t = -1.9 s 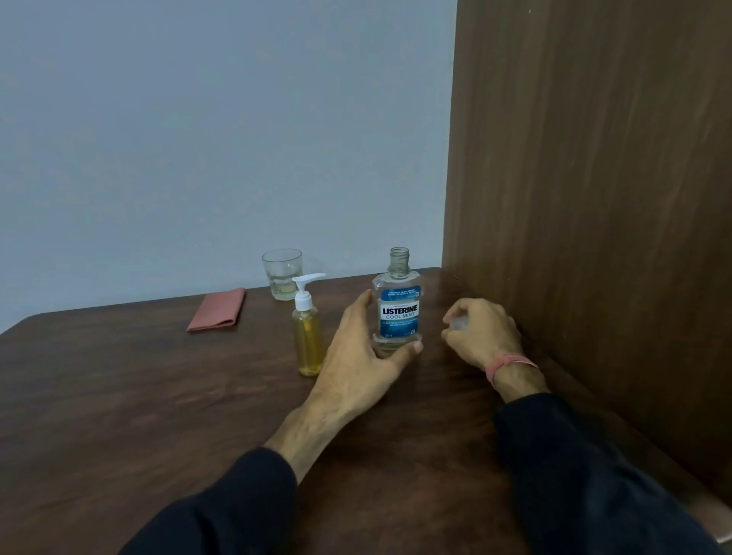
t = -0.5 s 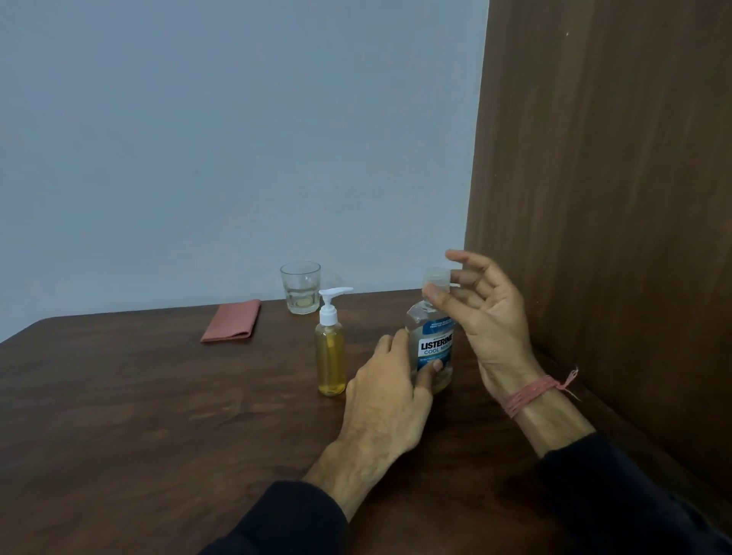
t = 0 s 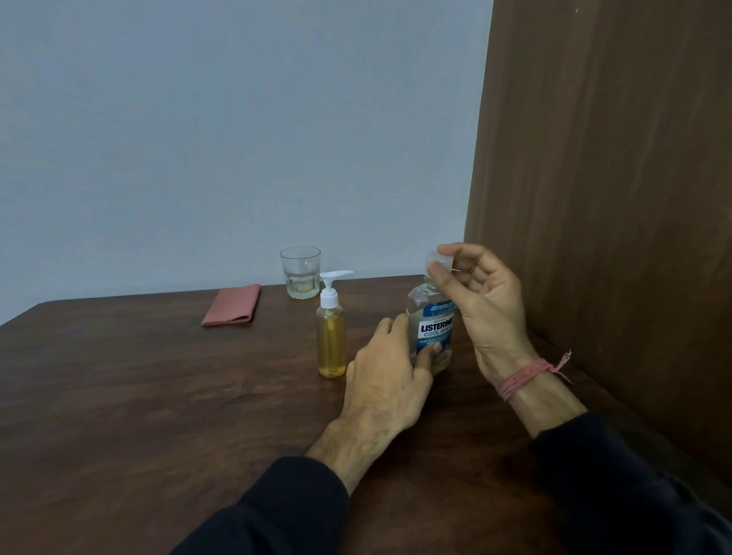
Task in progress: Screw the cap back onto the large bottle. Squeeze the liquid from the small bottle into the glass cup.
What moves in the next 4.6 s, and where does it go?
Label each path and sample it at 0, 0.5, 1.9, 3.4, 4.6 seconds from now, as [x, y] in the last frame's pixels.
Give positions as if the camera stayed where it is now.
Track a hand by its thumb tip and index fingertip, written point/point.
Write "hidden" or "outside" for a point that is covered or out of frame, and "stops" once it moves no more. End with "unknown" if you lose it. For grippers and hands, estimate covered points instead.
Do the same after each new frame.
Listerine mouthwash bottle: [431, 325] [436, 324] [438, 309] stops
small yellow pump bottle: [331, 335] [331, 335] [331, 335] [366, 328] [375, 338]
clear glass cup: [301, 272] [301, 272] [301, 272] [298, 274] [321, 340]
left hand: [437, 338]/[412, 315] [439, 342]/[419, 316] [410, 337]/[399, 309] [305, 289]/[315, 295] [335, 374]/[325, 326]
right hand: [434, 269]/[443, 252] [430, 270]/[441, 245] [401, 315]/[446, 303] [350, 352]/[365, 261] [359, 330]/[358, 289]

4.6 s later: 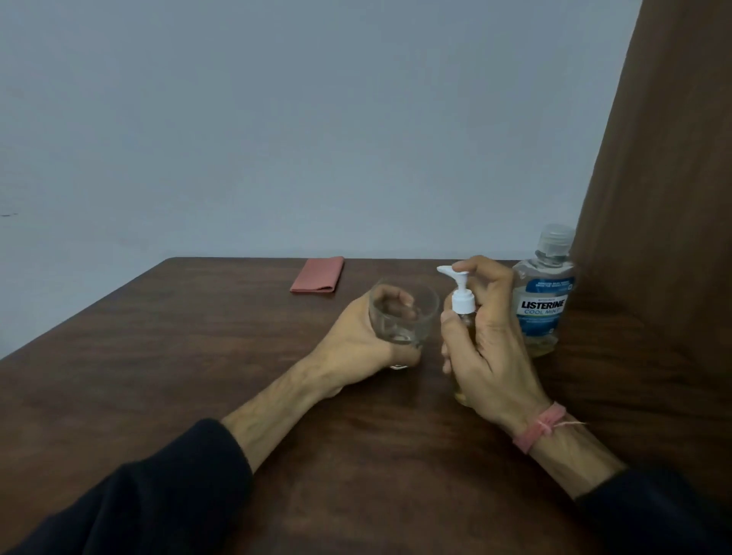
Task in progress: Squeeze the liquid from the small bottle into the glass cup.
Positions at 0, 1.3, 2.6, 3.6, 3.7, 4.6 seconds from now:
small yellow pump bottle: [464, 327] [462, 342] [476, 331] [462, 336] [463, 334] [452, 328]
clear glass cup: [401, 320] [403, 316] [416, 317] [400, 316] [394, 315] [387, 292]
left hand: [414, 358]/[408, 307] [418, 357]/[399, 306] [423, 347]/[405, 293] [437, 353]/[386, 274] [438, 350]/[377, 270] [377, 298]/[390, 274]
right hand: [447, 317]/[452, 271] [438, 300]/[433, 291] [444, 297]/[445, 288] [454, 298]/[468, 264] [456, 298]/[472, 262] [440, 315]/[457, 253]

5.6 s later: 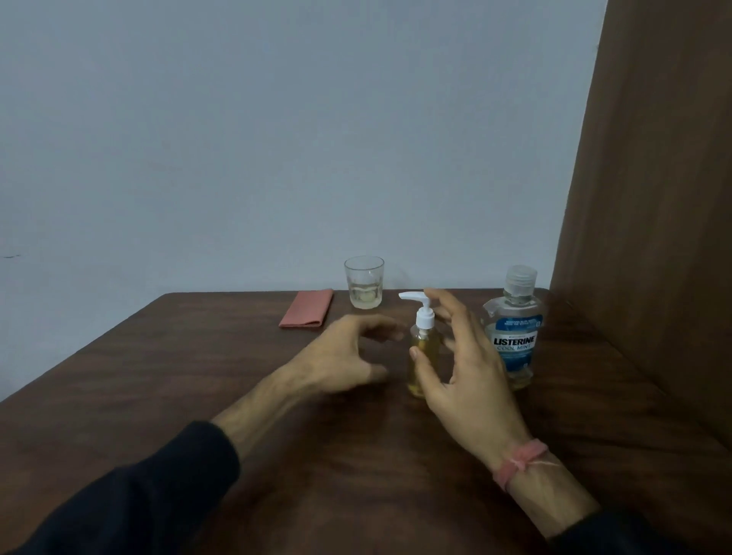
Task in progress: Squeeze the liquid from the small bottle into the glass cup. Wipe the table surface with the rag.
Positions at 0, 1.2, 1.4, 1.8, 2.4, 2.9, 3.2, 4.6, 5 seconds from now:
Listerine mouthwash bottle: [514, 339] [514, 339] [514, 339] [514, 339] [523, 331] [509, 274] [499, 263] stops
clear plastic bottle cap: [520, 279] [520, 279] [520, 279] [520, 279] [531, 273] [513, 233] [504, 223] stops
small yellow pump bottle: [423, 356] [427, 278] stops
left hand: [390, 373]/[404, 328] [437, 302]/[417, 279] [433, 294]/[414, 273] [432, 309]/[418, 283] [502, 375]/[489, 351] [489, 308]/[485, 288] [474, 293]/[474, 279] [337, 416]/[278, 318] [339, 375]/[294, 325]
right hand: [413, 352]/[427, 288] [434, 241]/[425, 237] [438, 239]/[424, 231] [485, 272]/[466, 250] [524, 370]/[513, 335] [508, 304]/[511, 288] [500, 288]/[504, 272] [425, 421]/[463, 346] [403, 400]/[425, 343]

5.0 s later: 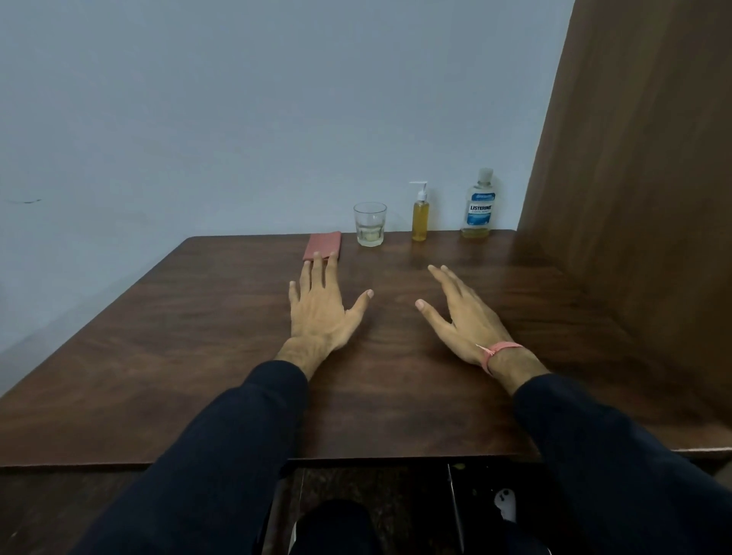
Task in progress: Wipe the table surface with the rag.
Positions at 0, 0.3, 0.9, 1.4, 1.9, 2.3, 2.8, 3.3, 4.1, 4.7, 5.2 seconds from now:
folded pink rag: [323, 245] [323, 245] [330, 240] [393, 266] [435, 288] [432, 316] [430, 386] [354, 406] [519, 399] [424, 382] [461, 375]
left hand: [368, 287]/[328, 254] [363, 268]/[328, 245] [337, 248]/[331, 252] [382, 280]/[385, 279] [421, 303]/[417, 307] [424, 325]/[418, 330] [413, 400]/[408, 403] [345, 431]/[351, 424] [505, 420]/[507, 413] [413, 405]/[429, 399] unknown
right hand: [418, 299]/[429, 263] [404, 277]/[415, 248] [397, 265]/[405, 247] [414, 279]/[400, 260] [437, 304]/[431, 288] [441, 328]/[449, 325] [421, 403]/[426, 363] [351, 420]/[344, 359] [527, 410]/[515, 363] [431, 388]/[426, 342] unknown

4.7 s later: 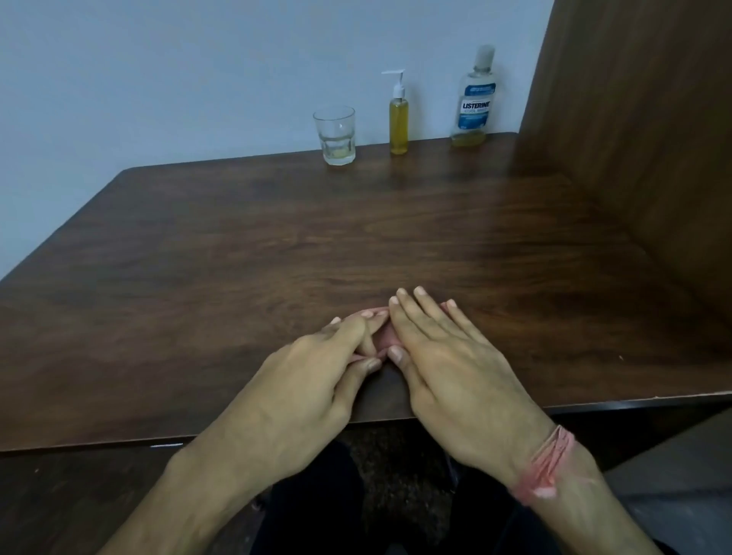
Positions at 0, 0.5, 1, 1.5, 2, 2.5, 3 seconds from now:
folded pink rag: [384, 333] [432, 321] [482, 309] [454, 254] [451, 252] [397, 216] [316, 193]

